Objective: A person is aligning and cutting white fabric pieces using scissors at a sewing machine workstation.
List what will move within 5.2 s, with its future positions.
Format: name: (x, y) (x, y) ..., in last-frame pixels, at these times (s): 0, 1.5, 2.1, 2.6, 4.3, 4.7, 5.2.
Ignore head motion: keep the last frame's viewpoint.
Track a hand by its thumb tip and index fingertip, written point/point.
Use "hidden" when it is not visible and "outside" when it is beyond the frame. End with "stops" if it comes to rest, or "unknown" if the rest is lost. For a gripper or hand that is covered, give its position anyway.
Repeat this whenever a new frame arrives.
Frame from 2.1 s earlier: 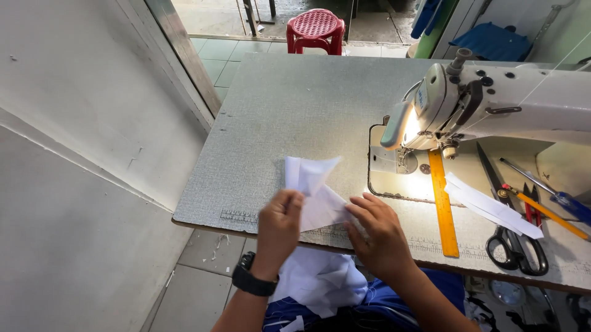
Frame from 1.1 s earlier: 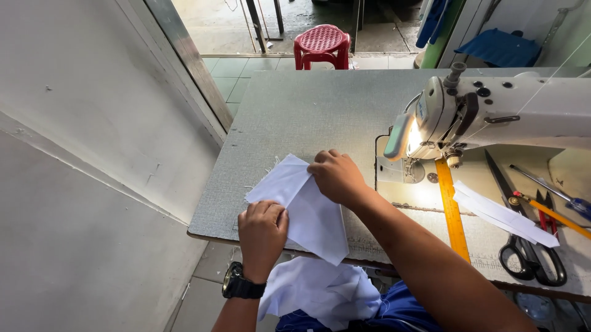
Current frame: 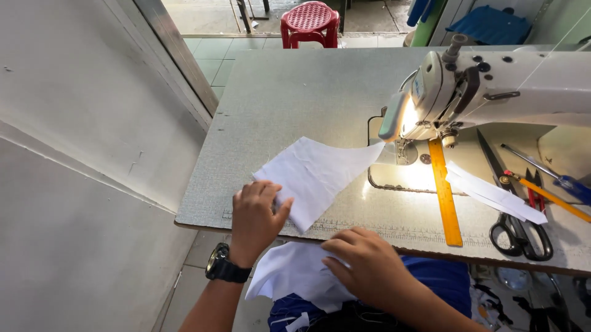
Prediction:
large black scissors: (512, 205) (512, 205) (512, 205) (504, 182) (439, 266) (374, 264) (364, 255)
bunch of white fabric strips: (494, 195) (494, 195) (494, 195) (474, 186) (467, 190) stops
left hand: (290, 201)/(280, 190) (293, 209)/(282, 187) (292, 209)/(284, 184) (295, 210)/(285, 184) (300, 205)/(293, 182) (306, 215)/(300, 191) (307, 216)/(300, 193)
right hand: (322, 259)/(323, 251) (332, 210)/(330, 187) (430, 218)/(425, 213) (493, 212)/(495, 199) (479, 327)/(454, 291) (400, 322)/(391, 291) (377, 307)/(373, 277)

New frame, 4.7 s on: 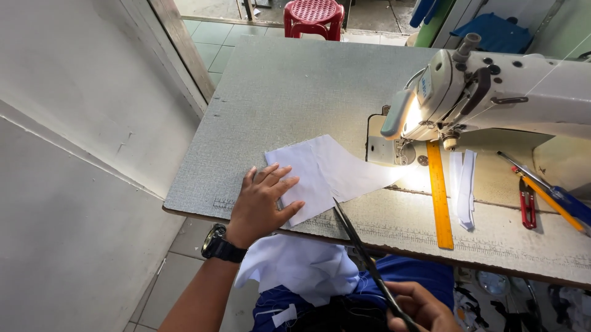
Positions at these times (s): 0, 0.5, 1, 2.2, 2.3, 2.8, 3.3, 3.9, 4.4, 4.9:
folded white fabric piece: (312, 175) (310, 177) (312, 178) (310, 181) (308, 181) (295, 178) (278, 164) (306, 181) (317, 185) (320, 188)
large black scissors: (367, 258) (357, 249) (351, 242) (333, 201) (331, 197) (358, 200) (360, 255) (380, 257) (374, 257) (367, 258)
left hand: (301, 205)/(297, 180) (302, 206)/(297, 182) (303, 208)/(298, 184) (305, 211)/(301, 186) (305, 211)/(301, 186) (297, 200)/(291, 176) (284, 186)/(283, 172) (304, 196)/(299, 178) (320, 211)/(309, 184) (319, 218)/(312, 190)
right hand: (389, 316)/(381, 285) (367, 300)/(364, 271) (353, 283)/(354, 257) (331, 232)/(335, 216) (328, 226)/(332, 212) (357, 242)/(359, 218) (410, 315)/(396, 284) (396, 322)/(395, 280) unknown

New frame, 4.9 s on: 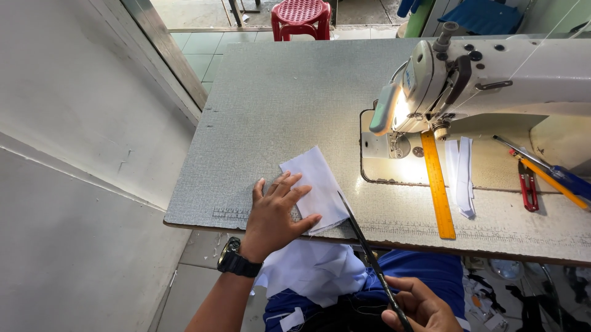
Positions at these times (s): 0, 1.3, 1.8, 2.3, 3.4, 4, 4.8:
folded white fabric piece: (316, 189) (320, 199) (320, 201) (323, 203) (310, 195) (313, 199) (312, 207)
large black scissors: (369, 255) (359, 243) (353, 233) (351, 218) (369, 254) (365, 250) (360, 239)
left hand: (318, 218)/(309, 191) (322, 229)/(314, 198) (323, 233)/(316, 202) (324, 236)/(318, 205) (314, 217)/(317, 209) (316, 220)/(319, 211) (319, 229)/(321, 222)
right hand: (382, 312)/(380, 280) (360, 281)/(361, 257) (350, 264)/(353, 244) (344, 247)/(350, 230) (382, 306)/(380, 279) (372, 302)/(372, 273) (364, 287)/(363, 261)

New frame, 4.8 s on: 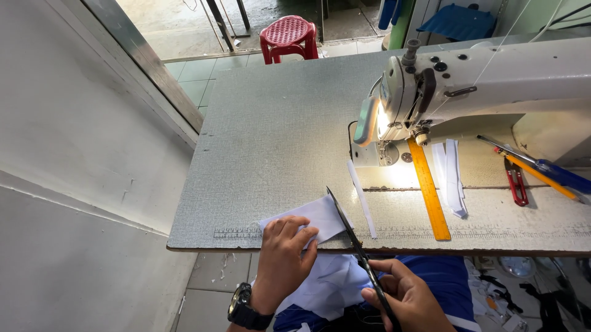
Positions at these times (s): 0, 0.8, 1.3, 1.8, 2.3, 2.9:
folded white fabric piece: (307, 219) (287, 194) (307, 202) (312, 211) (313, 217) (317, 223)
large black scissors: (357, 247) (393, 302) (384, 273) (369, 260) (364, 252) (364, 250)
long thin white fabric strip: (362, 198) (321, 297) (304, 323) stops
left hand: (315, 241)/(317, 233) (285, 201)/(286, 193) (308, 232)/(311, 222) (312, 241)/(317, 232) (312, 246)/(319, 238) (316, 252)/(321, 244)
right hand: (364, 294)/(363, 269) outside/(417, 308) (400, 323)/(393, 293) (382, 314)/(378, 284) (377, 305)/(375, 279) (373, 299)/(370, 272)

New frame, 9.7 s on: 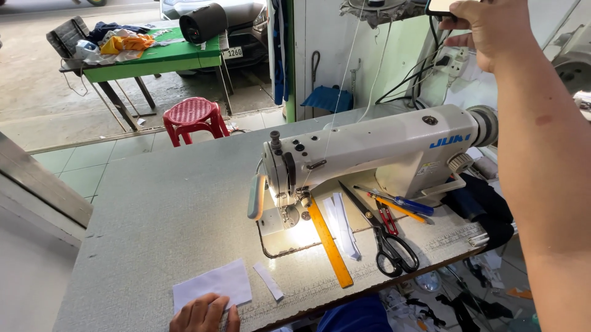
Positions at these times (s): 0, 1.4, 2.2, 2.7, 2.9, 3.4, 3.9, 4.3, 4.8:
right hand: (450, 5)/outside outside (452, 0)/outside outside outside (453, 8)/outside (459, 3)/outside outside (451, 1)/outside

